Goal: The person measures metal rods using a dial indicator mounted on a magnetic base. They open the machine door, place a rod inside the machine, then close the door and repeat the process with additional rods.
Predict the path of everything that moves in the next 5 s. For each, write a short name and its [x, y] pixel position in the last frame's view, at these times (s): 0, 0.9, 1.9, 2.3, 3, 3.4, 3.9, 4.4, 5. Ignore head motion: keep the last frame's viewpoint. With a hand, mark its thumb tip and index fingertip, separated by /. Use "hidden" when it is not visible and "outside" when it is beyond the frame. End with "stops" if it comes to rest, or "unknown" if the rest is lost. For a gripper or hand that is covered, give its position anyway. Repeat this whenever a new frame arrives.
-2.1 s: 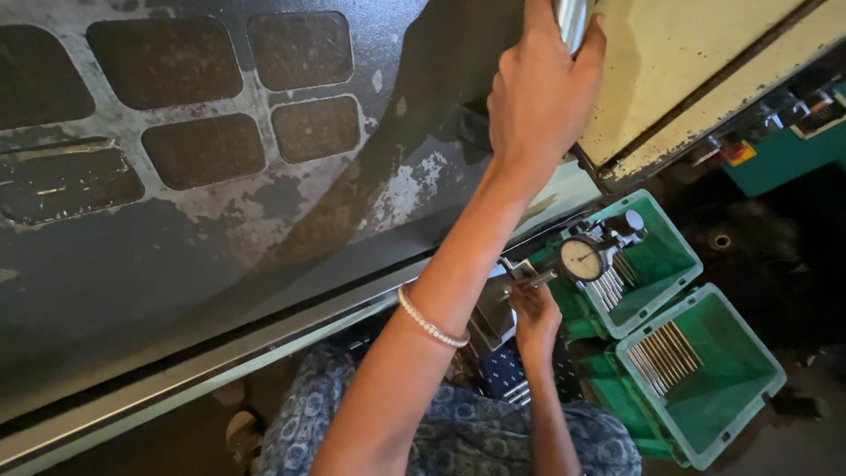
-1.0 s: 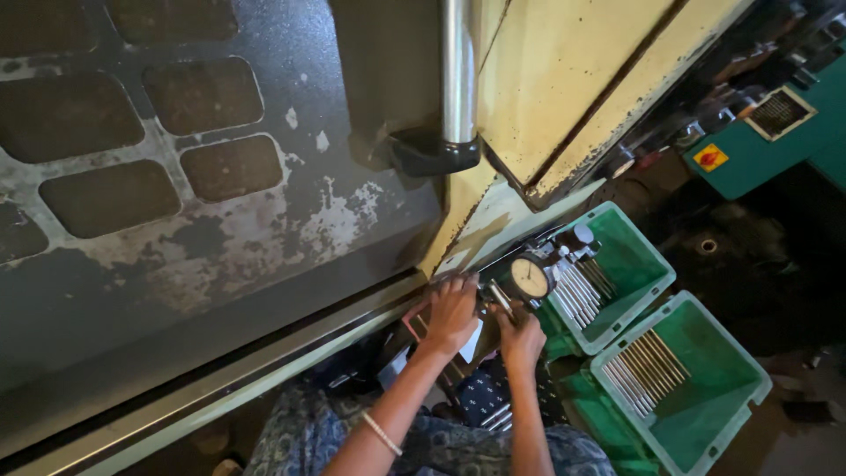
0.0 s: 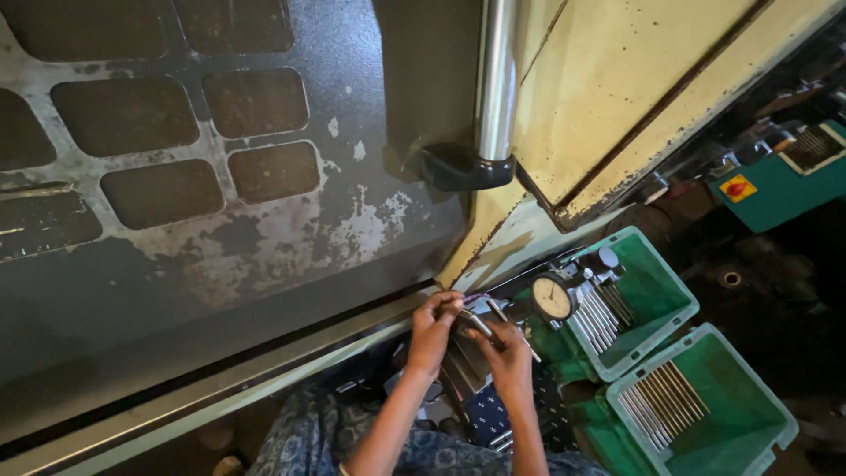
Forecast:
steel rod: [478, 325] [506, 337] [521, 344] [491, 351] [516, 339] [508, 338] [481, 336] [504, 344] [495, 352]
flat metal snap gauge: [453, 315] [483, 341] [474, 333] [473, 320] [435, 333] [482, 347] [450, 381] [477, 342] [447, 354]
left hand: [458, 305]/[461, 300] [471, 325]/[479, 347] [455, 320]/[463, 329] [470, 324]/[467, 325] [413, 309]/[433, 322] [471, 338]/[477, 370] [464, 332]/[458, 364] [465, 328]/[469, 347] [417, 325]/[437, 333]
right hand: [475, 337]/[481, 327] [535, 332]/[513, 333] [490, 350]/[493, 358] [478, 354]/[472, 356] [508, 354]/[501, 356] [508, 345]/[493, 351] [494, 355]/[489, 351] [487, 352]/[482, 351] [480, 352]/[486, 344]

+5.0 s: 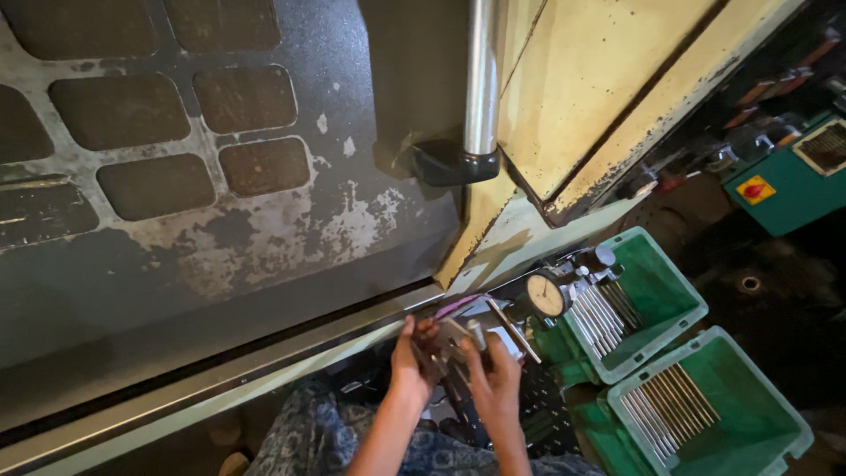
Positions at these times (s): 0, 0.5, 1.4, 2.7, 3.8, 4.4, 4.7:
steel rod: [478, 341] [440, 345] [518, 314] [494, 336] [500, 318] [620, 297] [584, 311]
left hand: [407, 317]/[427, 326] [412, 309]/[428, 315] [438, 318]/[443, 316] [432, 313]/[438, 312] [428, 317]/[434, 314] [444, 326]/[450, 323] [443, 326]/[446, 324]
right hand: [463, 341]/[470, 334] [434, 358]/[442, 332] [513, 322]/[521, 314] [479, 342]/[483, 335] [486, 320]/[492, 315] [606, 310]/[601, 306] [576, 304]/[579, 306]

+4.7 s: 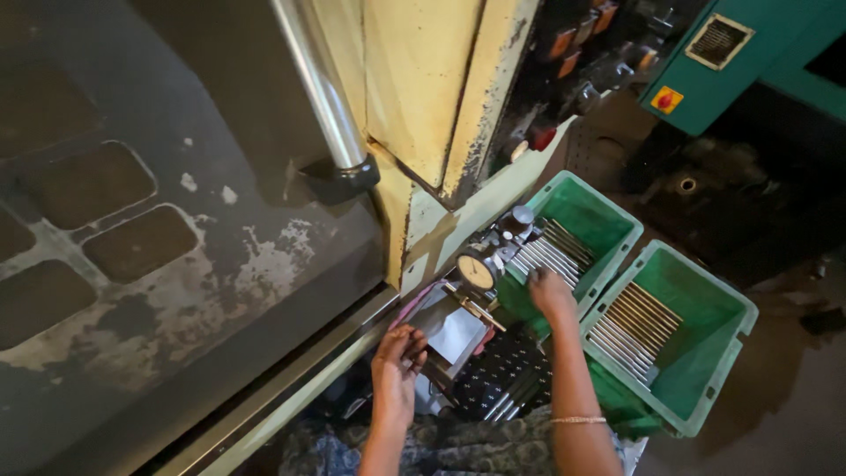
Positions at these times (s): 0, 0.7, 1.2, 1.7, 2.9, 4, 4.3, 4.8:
steel rod: hidden [518, 402] [525, 339] [485, 356] [457, 343] [485, 321] [481, 333] [497, 325]
left hand: [403, 334]/[407, 330] [515, 396]/[500, 379] [502, 356]/[507, 370] [447, 361]/[459, 361] [400, 332]/[410, 337] [364, 61]/[292, 31] [366, 76]/[337, 74] [365, 74]/[338, 72]
right hand: [529, 269]/[534, 269] [543, 269]/[550, 271] [536, 289]/[538, 288] [505, 356]/[496, 343] [492, 378]/[460, 347] [486, 302]/[462, 306] [480, 317]/[456, 319] [503, 304]/[482, 310]

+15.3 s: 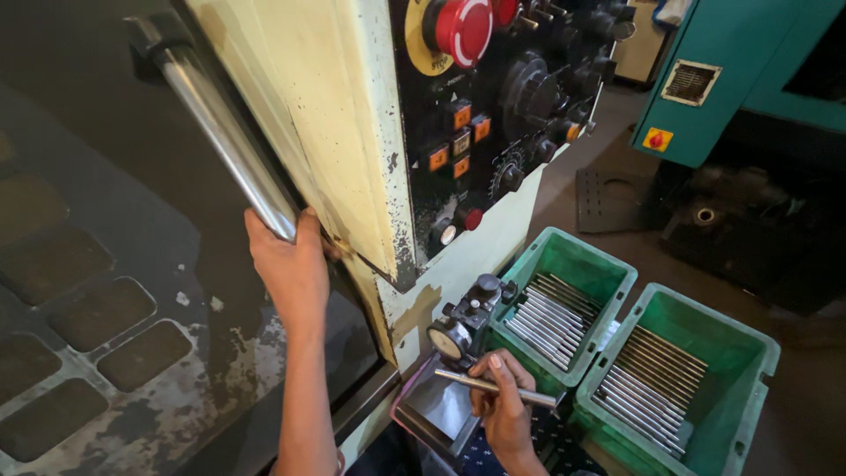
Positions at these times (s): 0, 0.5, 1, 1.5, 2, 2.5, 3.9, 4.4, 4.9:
steel rod: [494, 387] [494, 388] [496, 388] [494, 387] [494, 388] [492, 388] [478, 400] [448, 421] [452, 411]
right hand: [499, 357]/[482, 374] [499, 357]/[480, 374] [499, 358]/[481, 374] [499, 358]/[479, 374] [499, 358]/[479, 374] [497, 358]/[478, 375] [479, 370]/[461, 387] [437, 397]/[430, 413] [445, 388]/[433, 403]

